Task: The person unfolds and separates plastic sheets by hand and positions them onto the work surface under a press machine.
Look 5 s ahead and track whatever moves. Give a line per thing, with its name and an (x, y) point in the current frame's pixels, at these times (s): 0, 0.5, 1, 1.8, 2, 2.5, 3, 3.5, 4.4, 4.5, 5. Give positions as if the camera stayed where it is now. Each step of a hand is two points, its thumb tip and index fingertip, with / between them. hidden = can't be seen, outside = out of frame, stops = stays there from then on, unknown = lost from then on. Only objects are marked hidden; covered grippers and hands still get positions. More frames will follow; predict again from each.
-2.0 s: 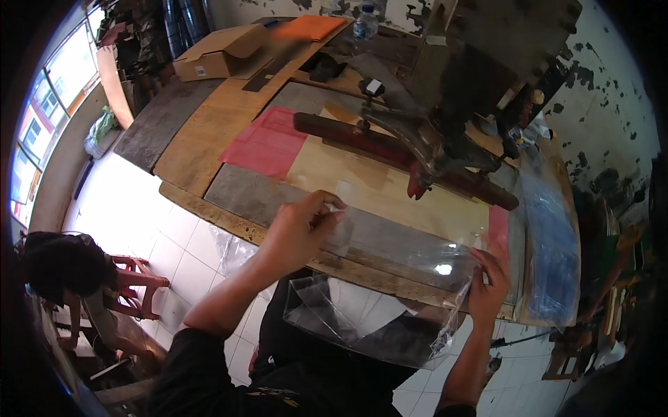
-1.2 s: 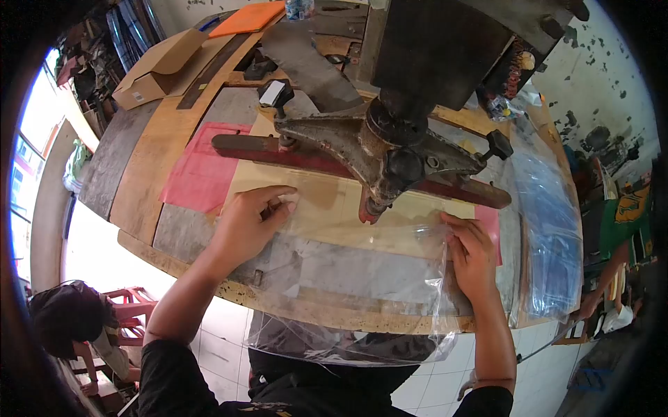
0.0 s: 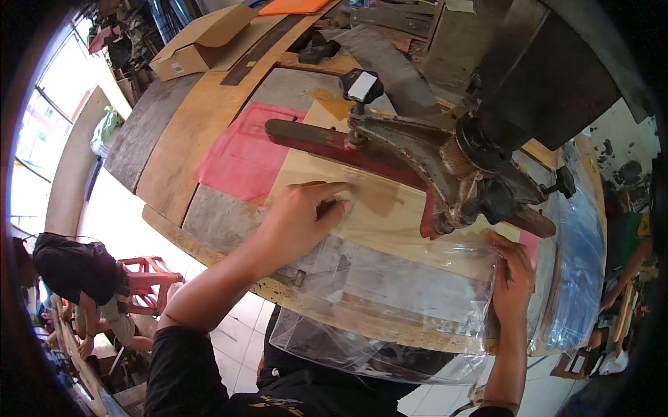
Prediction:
left hand: (345, 207)/(343, 190) (346, 205)/(345, 188) (345, 205)/(346, 187) (344, 211)/(346, 189) (330, 229)/(332, 210) (251, 226)/(250, 218) (251, 225)/(248, 227) stops
right hand: (497, 260)/(495, 250) (503, 261)/(496, 243) (503, 262)/(497, 246) (497, 263)/(499, 246) (501, 268)/(506, 259) (535, 298)/(529, 293) (538, 302)/(530, 296) (538, 299)/(531, 295) (528, 291)/(524, 292) (527, 293)/(523, 293) (512, 309)/(515, 306)

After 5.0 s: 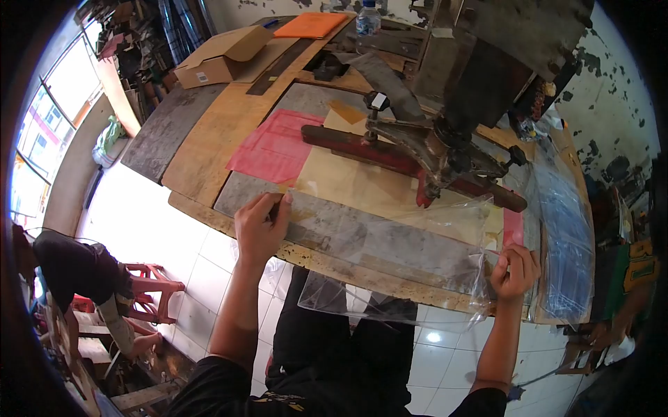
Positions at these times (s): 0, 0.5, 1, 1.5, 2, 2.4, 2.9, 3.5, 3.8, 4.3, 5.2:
clear plastic sheet pouch: (399, 253) (400, 250) (395, 253) (407, 300) (409, 327) (402, 335) (406, 352) (424, 350) (423, 334) (396, 350) (364, 339)
left hand: (286, 197)/(284, 201) (287, 198)/(282, 201) (290, 200)/(285, 200) (339, 239)/(329, 209) (353, 284)/(367, 280) (327, 297)/(343, 303) (329, 294)/(349, 294) (365, 321)/(372, 298) (367, 336)/(359, 305) (408, 384)/(415, 321) (344, 336)/(355, 337)
right hand: (502, 253)/(505, 253) (489, 225)/(497, 196) (481, 222)/(483, 210) (500, 287)/(507, 284) (532, 355)/(549, 328) (530, 355)/(551, 322) (526, 369)/(546, 339) (534, 347)/(540, 342) (506, 325)/(515, 324) (444, 346)/(452, 350) (416, 371)/(439, 317)

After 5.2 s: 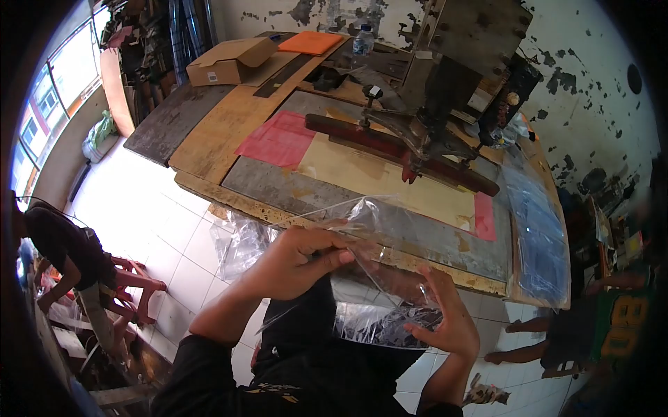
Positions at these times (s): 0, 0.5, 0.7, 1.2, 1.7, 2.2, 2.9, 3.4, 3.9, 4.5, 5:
clear plastic sheet pouch: (363, 281) (359, 283) (364, 292) (372, 314) (385, 311) (382, 315) (369, 317) (379, 316) (382, 315) (391, 308) (394, 300)
left hand: (352, 259)/(360, 265) (352, 247)/(353, 237) (369, 270)/(372, 257) (385, 283)/(391, 272) (381, 272)/(383, 261) (370, 282)/(371, 276) (368, 271)/(381, 260) (379, 273)/(391, 259) (379, 277)/(392, 257) (383, 269)/(375, 262) (384, 260)/(376, 251)
right hand: (410, 329)/(426, 267) (386, 330)/(410, 275) (388, 330)/(415, 273) (391, 303)/(405, 261) (405, 274)/(419, 235) (396, 279)/(406, 241) (387, 293)/(409, 246) (396, 281)/(402, 252) (403, 271)/(403, 252) (420, 256)/(418, 246) (446, 241)/(443, 241)

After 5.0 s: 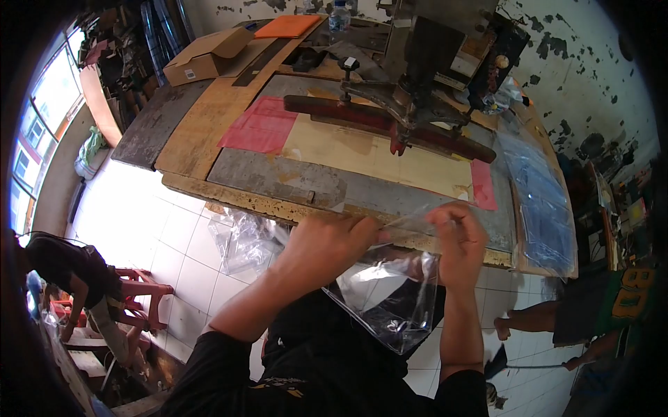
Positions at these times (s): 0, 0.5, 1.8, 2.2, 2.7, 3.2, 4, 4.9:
clear plastic sheet pouch: (390, 281) (401, 274) (391, 268) (388, 270) (391, 267) (391, 264) (385, 263) (391, 250)
left hand: (376, 240)/(366, 230) (336, 252)/(335, 246) (322, 237)/(318, 233) (324, 231)/(321, 228) (337, 193)/(338, 197) (339, 190)/(335, 196) (317, 222)/(314, 222) (329, 162)/(320, 175)
right hand: (441, 214)/(438, 214) (467, 232)/(464, 232) (461, 212)/(457, 213) (462, 214)/(457, 216) (476, 221)/(469, 222) (475, 223)/(468, 224) (462, 252)/(460, 247) (478, 194)/(473, 200)

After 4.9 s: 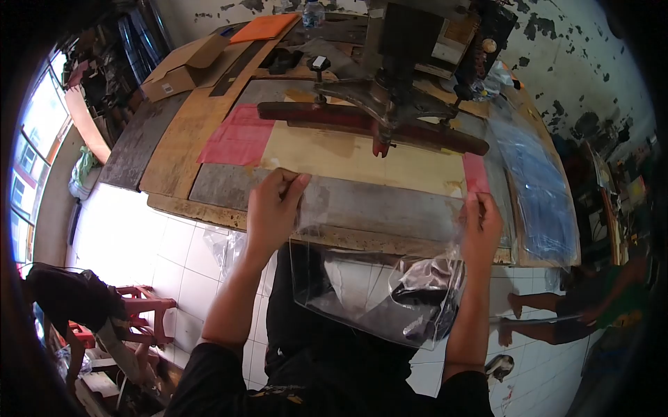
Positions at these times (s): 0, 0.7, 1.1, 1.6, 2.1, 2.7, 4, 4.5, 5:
clear plastic sheet pouch: (378, 263) (381, 213) (379, 212) (380, 212) (381, 200) (380, 199) (378, 204) (379, 209) (382, 208)
left hand: (305, 174)/(298, 188) (323, 144)/(313, 142) (324, 146)/(317, 144) (312, 155)/(315, 147) (315, 147)/(317, 139) (315, 147)/(317, 140) (316, 147)/(317, 142) (310, 173)/(311, 159) (303, 192)/(301, 178)
right hand: (471, 194)/(465, 201) (437, 163)/(444, 164) (435, 161)/(440, 162) (442, 173)/(437, 165) (441, 165)/(437, 156) (441, 163)/(436, 155) (442, 163)/(437, 154) (455, 190)/(450, 186) (467, 197)/(460, 202)

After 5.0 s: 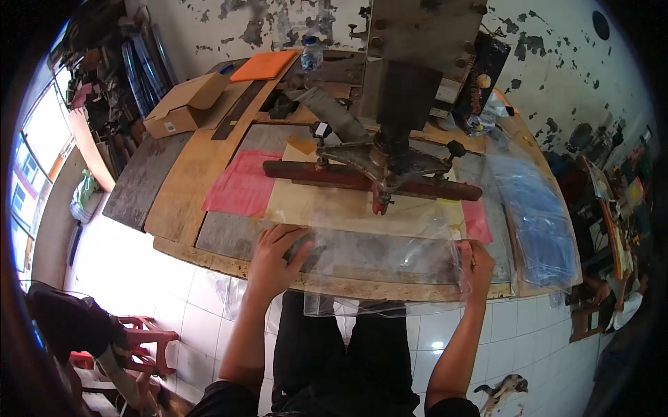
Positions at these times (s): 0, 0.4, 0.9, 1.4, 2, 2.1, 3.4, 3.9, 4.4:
clear plastic sheet pouch: (384, 259) (385, 258) (386, 258) (385, 258) (385, 257) (384, 257) (387, 289) (391, 290) (389, 298)
left hand: (308, 246)/(306, 232) (309, 245)/(306, 233) (308, 245)/(306, 233) (308, 244)/(305, 233) (308, 244)/(305, 233) (307, 244)/(304, 233) (303, 252)/(301, 228) (286, 252)/(278, 217) (289, 272)/(276, 225)
right hand: (466, 242)/(459, 246) (465, 241)/(459, 246) (465, 243)/(459, 249) (467, 241)/(459, 249) (467, 242)/(460, 249) (467, 241)/(460, 249) (468, 259)/(473, 242) (493, 266)/(498, 246) (491, 261)/(492, 239)

